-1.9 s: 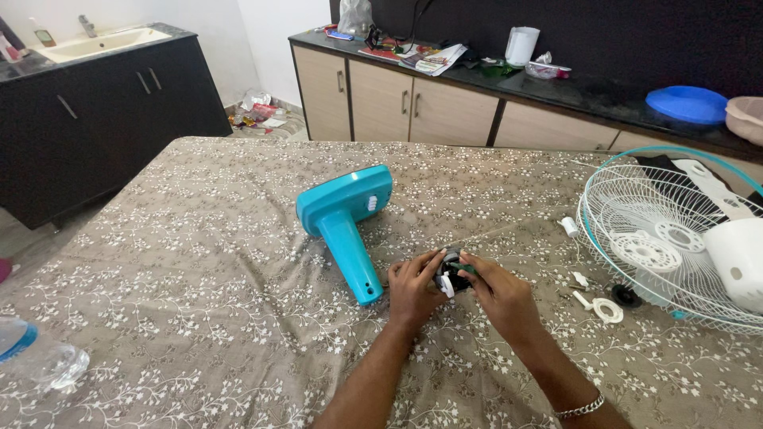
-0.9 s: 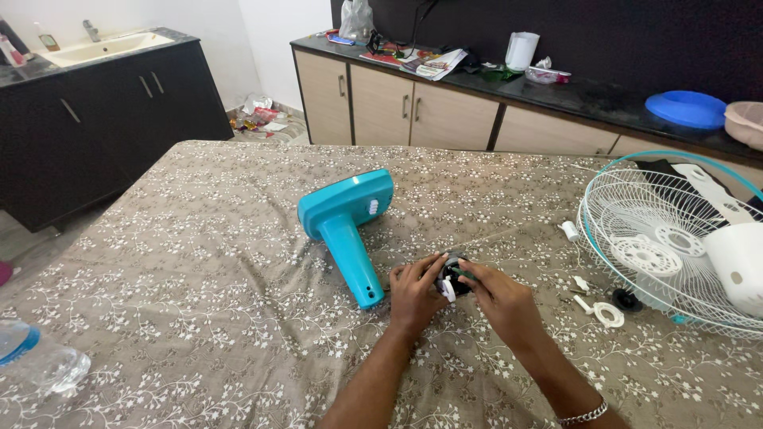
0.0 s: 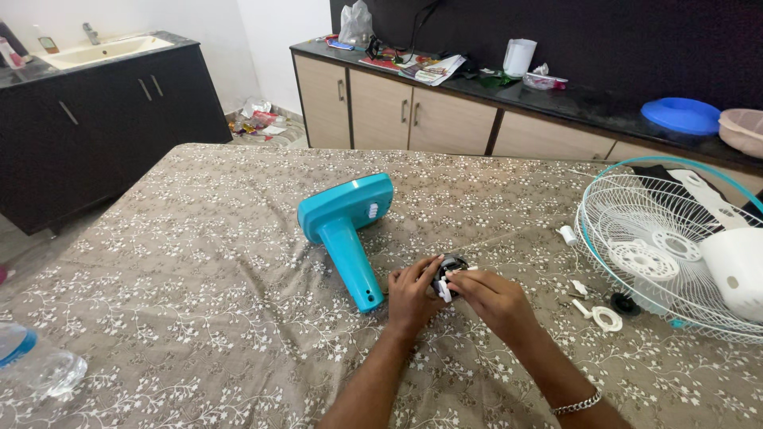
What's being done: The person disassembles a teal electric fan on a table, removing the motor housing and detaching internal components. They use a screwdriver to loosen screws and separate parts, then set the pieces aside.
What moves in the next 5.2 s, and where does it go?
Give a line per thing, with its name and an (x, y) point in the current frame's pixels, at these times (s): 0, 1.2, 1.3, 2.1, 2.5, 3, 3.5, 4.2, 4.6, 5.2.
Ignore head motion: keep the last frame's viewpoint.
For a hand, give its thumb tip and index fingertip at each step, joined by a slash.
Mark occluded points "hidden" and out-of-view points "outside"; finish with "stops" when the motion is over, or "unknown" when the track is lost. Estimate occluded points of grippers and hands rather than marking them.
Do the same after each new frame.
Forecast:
right hand: (456, 291)/(454, 278) (477, 282)/(468, 278) (477, 283)/(469, 279) (478, 289)/(473, 277) (450, 299)/(465, 281) (446, 288)/(453, 282) (449, 302)/(448, 279) (455, 301)/(452, 291) (457, 306)/(456, 297) (453, 315)/(454, 309)

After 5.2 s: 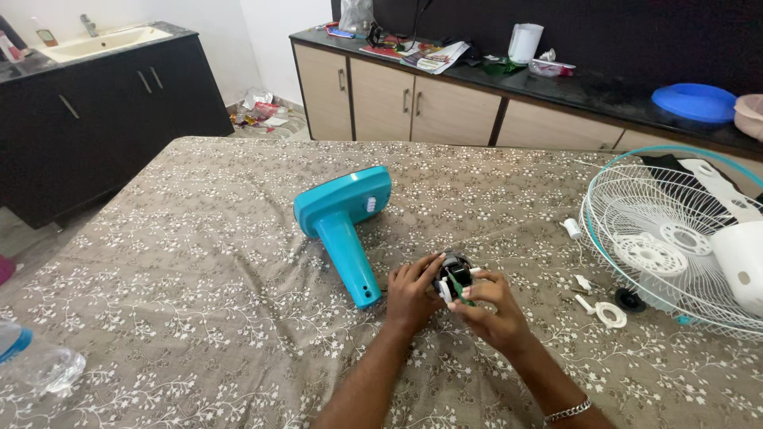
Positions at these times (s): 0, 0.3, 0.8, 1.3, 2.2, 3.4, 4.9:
green-handled screwdriver: (460, 291) (459, 294) (457, 287) (457, 281) (463, 297) (513, 268) (465, 284)
left hand: (447, 300)/(443, 256) (444, 294)/(444, 254) (444, 296)/(444, 256) (449, 298)/(443, 256) (445, 296)/(445, 257) (444, 298)/(447, 257) (450, 302)/(460, 268)
right hand: (452, 312)/(454, 306) (447, 315)/(451, 306) (455, 310)/(458, 302) (463, 309)/(459, 301) (452, 314)/(452, 308) (500, 264)/(493, 256) (468, 293)/(474, 276)

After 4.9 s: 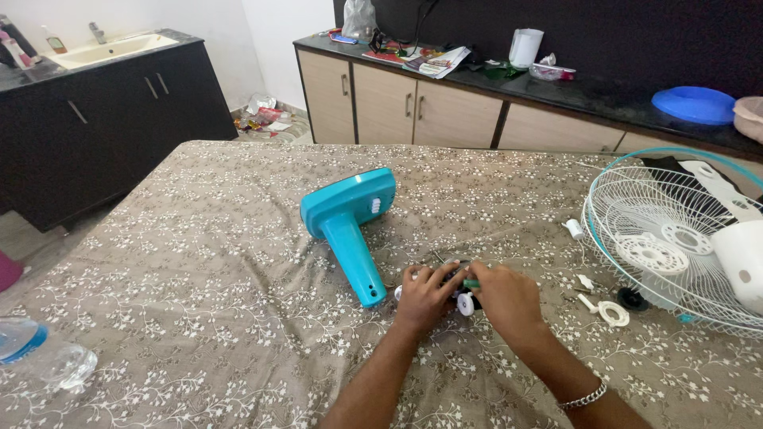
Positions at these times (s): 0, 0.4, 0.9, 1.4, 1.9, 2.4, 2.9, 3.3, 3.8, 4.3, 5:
green-handled screwdriver: (470, 284) (473, 278) (472, 278) (470, 277) (477, 273) (478, 273) (471, 283) (473, 280) (471, 273) (474, 276) (476, 266)
right hand: (472, 292)/(478, 275) (473, 287)/(483, 275) (474, 285)/(483, 272) (469, 284)/(479, 269) (467, 282)/(486, 277) (464, 284)/(470, 269) (454, 300)/(464, 272) (454, 289)/(467, 270) (460, 282)/(470, 266) (472, 287)/(479, 269) (472, 286)/(473, 274)

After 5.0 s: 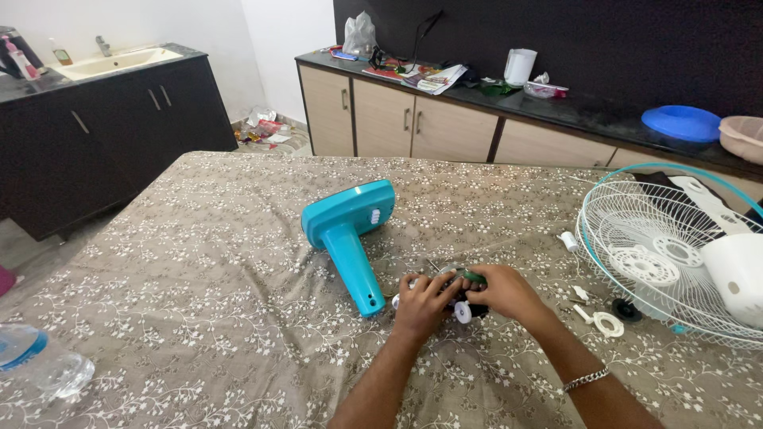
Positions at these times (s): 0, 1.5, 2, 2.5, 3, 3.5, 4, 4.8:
green-handled screwdriver: (473, 278) (465, 288) (466, 288) (470, 287) (473, 284) (463, 291) (478, 290) (531, 300)
right hand: (470, 297)/(471, 286) (474, 303)/(480, 294) (472, 301)/(469, 287) (472, 300)/(472, 286) (472, 301)/(474, 292) (468, 305)/(456, 289) (474, 306)/(476, 292) (512, 297)/(511, 291)

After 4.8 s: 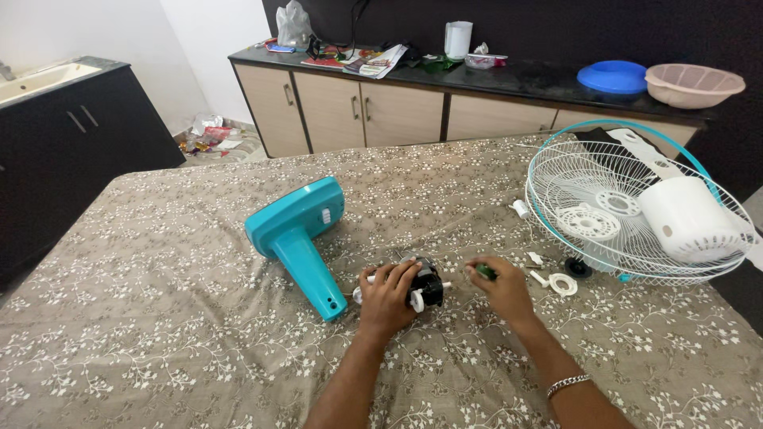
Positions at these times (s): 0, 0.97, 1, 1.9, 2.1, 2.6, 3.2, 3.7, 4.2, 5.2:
black and grey fan motor assembly: (422, 285) (408, 272) (408, 272) (415, 281) (412, 282) (407, 285) (408, 283) (408, 281) (399, 268) (413, 268)
green-handled screwdriver: (485, 272) (513, 262) (504, 266) (454, 279) (451, 282) (443, 288) (506, 267) (505, 271) (499, 266) (469, 256)
left hand: (415, 299)/(418, 262) (414, 294)/(396, 254) (414, 295)/(396, 254) (414, 305)/(409, 259) (412, 304)/(408, 259) (411, 315)/(408, 260) (408, 311)/(410, 261) (411, 306)/(409, 266) (403, 294)/(391, 258) (403, 293)/(410, 260)
right hand: (468, 272)/(467, 266) (496, 266)/(498, 254) (487, 266)/(488, 254) (438, 280)/(440, 281) (434, 284)/(437, 282) (428, 286)/(427, 291) (501, 260)/(496, 252) (497, 269)/(504, 260) (484, 270)/(490, 259) (466, 267)/(460, 262)

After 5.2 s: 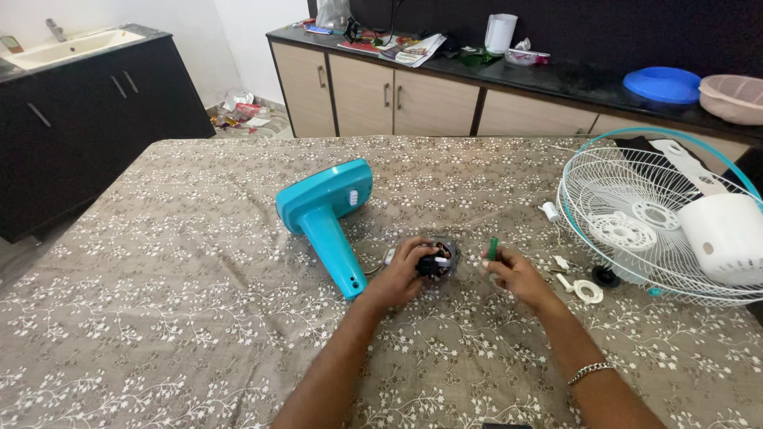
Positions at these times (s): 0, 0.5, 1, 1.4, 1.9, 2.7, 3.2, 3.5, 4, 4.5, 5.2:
green-handled screwdriver: (492, 253) (439, 290) (444, 294) (443, 302) (440, 305) (442, 302) (443, 302) (444, 296) (440, 293) (440, 292) (431, 286)
left hand: (423, 282)/(434, 250) (403, 277)/(417, 243) (409, 282)/(421, 252) stops
right hand: (488, 264)/(482, 258) (434, 292)/(440, 294) (444, 290)/(432, 299) (444, 292)/(422, 296) (441, 295)/(420, 300) (443, 293)/(422, 297) (443, 292)/(421, 298) (440, 289)/(434, 297) (434, 292)/(430, 297) (439, 296)/(439, 301) (431, 292)/(436, 287)

